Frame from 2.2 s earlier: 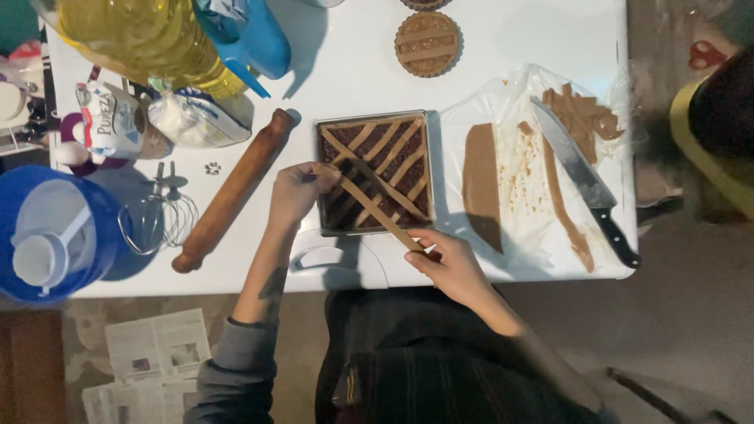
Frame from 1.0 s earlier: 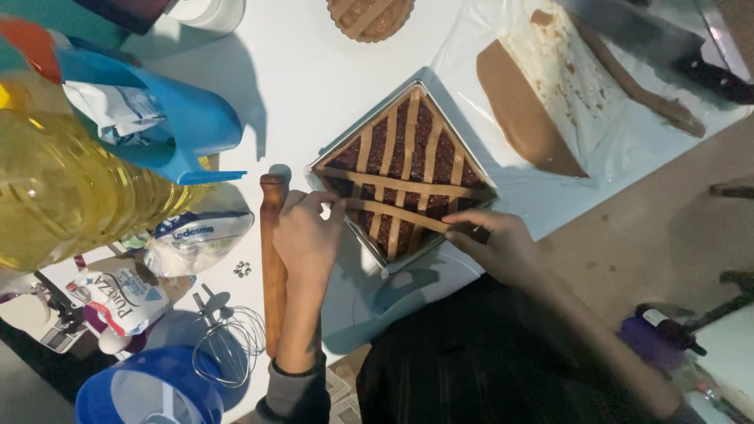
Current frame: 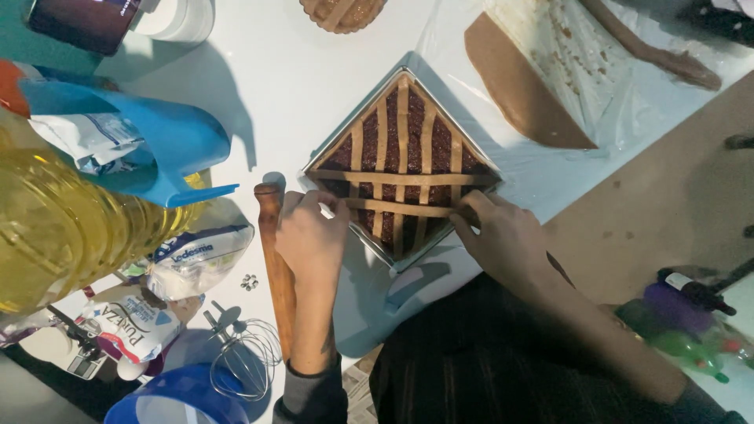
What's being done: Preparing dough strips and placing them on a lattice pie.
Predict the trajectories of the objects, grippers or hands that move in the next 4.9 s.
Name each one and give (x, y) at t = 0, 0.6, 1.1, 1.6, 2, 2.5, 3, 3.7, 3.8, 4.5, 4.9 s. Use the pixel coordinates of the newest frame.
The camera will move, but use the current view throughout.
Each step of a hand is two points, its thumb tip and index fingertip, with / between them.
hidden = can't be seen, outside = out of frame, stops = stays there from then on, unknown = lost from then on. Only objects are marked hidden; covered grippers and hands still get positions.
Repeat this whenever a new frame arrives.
large black-handled knife: (713, 16) (713, 16) (713, 16) (713, 16) (713, 16) (713, 16) (713, 16) (713, 16) (713, 16) (713, 16) outside
left hand: (340, 204)/(330, 204) (336, 207)/(326, 205) (333, 209)/(324, 208) (337, 207)/(328, 203) (336, 209)/(328, 204) (338, 209)/(331, 209) (340, 209)/(333, 205) (339, 210)/(331, 202) (343, 208)/(325, 197) (479, 258)/(468, 241) (473, 236)/(456, 223)
right hand: (452, 219)/(465, 214) (453, 215)/(467, 209) (454, 214)/(466, 211) (450, 218)/(466, 210) (449, 220)/(463, 218) (452, 218)/(471, 216) (455, 220)/(476, 210) (458, 223)/(475, 212) (461, 221)/(474, 211) (483, 188)/(492, 185) (641, 46)/(660, 20)

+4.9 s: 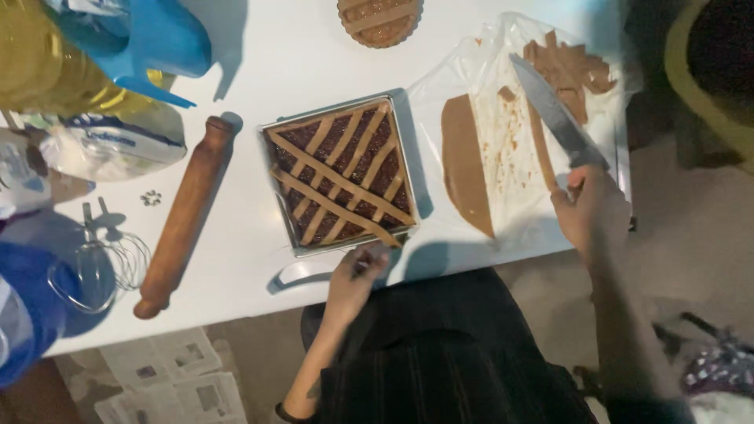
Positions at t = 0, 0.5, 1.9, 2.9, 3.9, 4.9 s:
dough strip: (335, 208) (323, 205) (298, 198) (306, 197) (306, 186) (292, 181)
large black-handled knife: (571, 135) (559, 127) (438, 174) (445, 179) (412, 156) (423, 135)
left hand: (384, 259)/(377, 243) (369, 239)/(371, 244) (387, 238)/(398, 248) (393, 247)/(404, 255) (386, 248)/(401, 250) (379, 255)/(388, 254)
right hand: (556, 190)/(573, 180) (571, 190)/(598, 143) (512, 135)/(470, 150) (513, 133)/(486, 162) (503, 142)/(461, 142) (517, 117)/(472, 136)

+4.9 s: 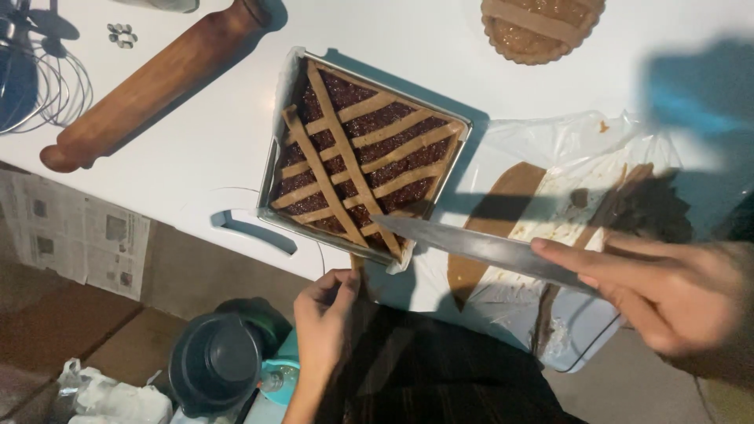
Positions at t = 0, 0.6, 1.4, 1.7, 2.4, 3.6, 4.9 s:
large black-handled knife: (507, 254) (640, 277) (588, 258) (599, 291) (599, 291) (599, 291) (404, 282)
short dough offcut: (358, 271) (534, 274) (526, 219) (524, 234) stops
left hand: (352, 278)/(361, 281) (535, 283)/(542, 259) (507, 222)/(504, 196) (494, 211)/(497, 184) (319, 224)/(353, 227) (316, 225)/(349, 227) (222, 90)/(230, 52)
right hand: (595, 283)/(535, 258) (598, 316)/(631, 287) (558, 281)/(585, 259) (531, 266)/(555, 246) (405, 262)/(408, 248) (368, 285)/(382, 260) (339, 325)/(380, 298)

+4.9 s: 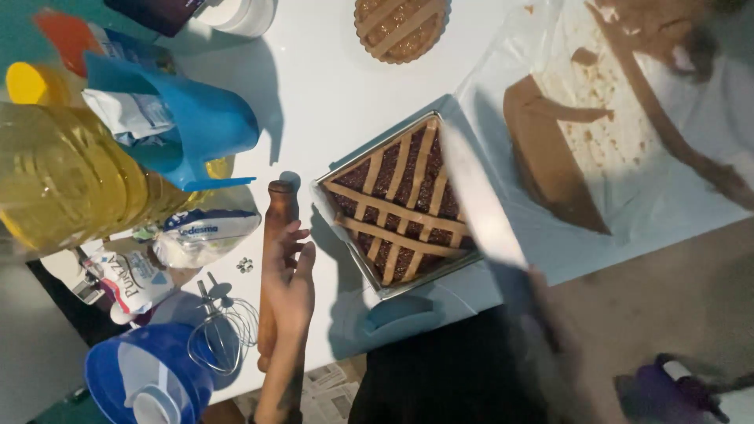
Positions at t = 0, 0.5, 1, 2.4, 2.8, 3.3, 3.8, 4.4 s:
large black-handled knife: (497, 241) (407, 284) (405, 278) (463, 280) (600, 243) (664, 136) (673, 166) (673, 166)
left hand: (309, 248)/(296, 226) (322, 235)/(277, 195) (318, 234)/(298, 209) (333, 229)/(299, 205) (343, 229)/(299, 194) (339, 253)/(324, 229) (359, 241)/(331, 217) (366, 248)/(361, 242)
right hand: (529, 319)/(539, 268) (454, 375)/(451, 326) (455, 372)/(445, 322) (491, 350)/(485, 306) (597, 331)/(614, 289) (669, 211)/(685, 156) (540, 233)/(527, 194) (375, 267)/(364, 234)

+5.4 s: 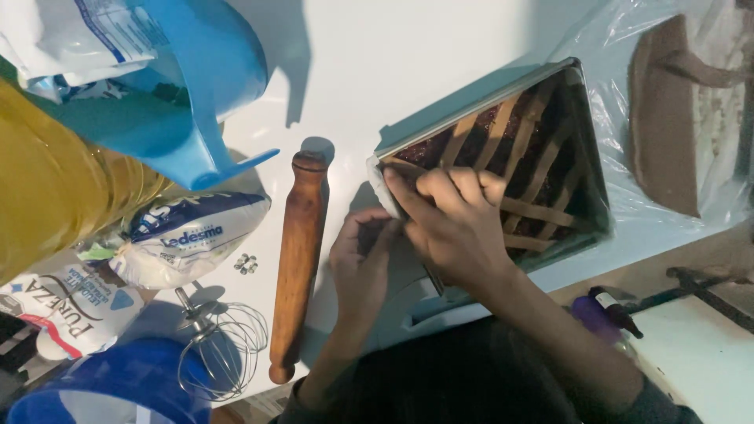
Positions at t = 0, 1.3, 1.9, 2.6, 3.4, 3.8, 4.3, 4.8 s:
left hand: (393, 224)/(389, 215) (394, 215)/(385, 214) (391, 214)/(383, 214) (388, 212)/(382, 213) (382, 218)/(364, 195) (447, 251)/(438, 224) (426, 250)/(424, 221) (453, 273)/(439, 237)
right hand: (407, 219)/(393, 174) (440, 258)/(424, 226) (443, 262)/(427, 224) (444, 262)/(428, 226) (532, 293)/(554, 250) (535, 281)/(559, 242) (556, 291)/(579, 252) (631, 284)/(652, 247)

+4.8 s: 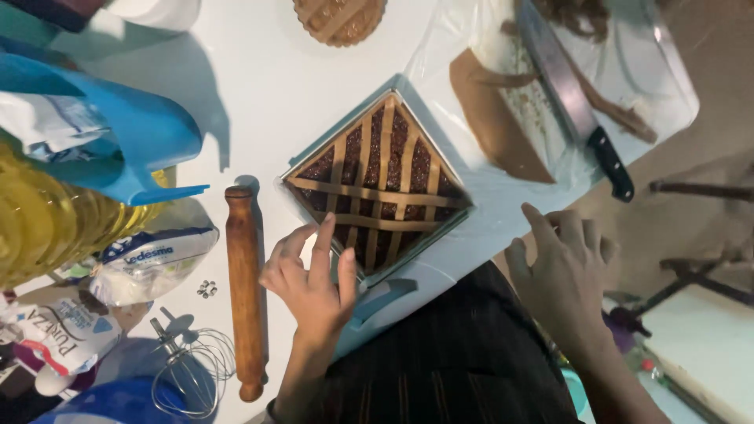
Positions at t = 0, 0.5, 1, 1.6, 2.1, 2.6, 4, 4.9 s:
large black-handled knife: (573, 100) (573, 100) (573, 100) (573, 100) (573, 100) (573, 100) (589, 82) (495, 120)
short dough offcut: (502, 79) (519, 41) (526, 67) (598, 46) (577, 25) stops
left hand: (348, 248)/(329, 220) (430, 252)/(398, 231) (503, 264)/(481, 247) (539, 226)/(524, 202) (524, 218)/(508, 196) (520, 217)/(506, 198) (481, 29)/outside (467, 140)/(437, 85)
right hand: (517, 243)/(527, 209) (483, 80)/(477, 46) (493, 71)/(486, 53) (585, 32)/(575, 2) (566, 28)/outside outside (620, 173)/(612, 148) (528, 189)/(523, 145)

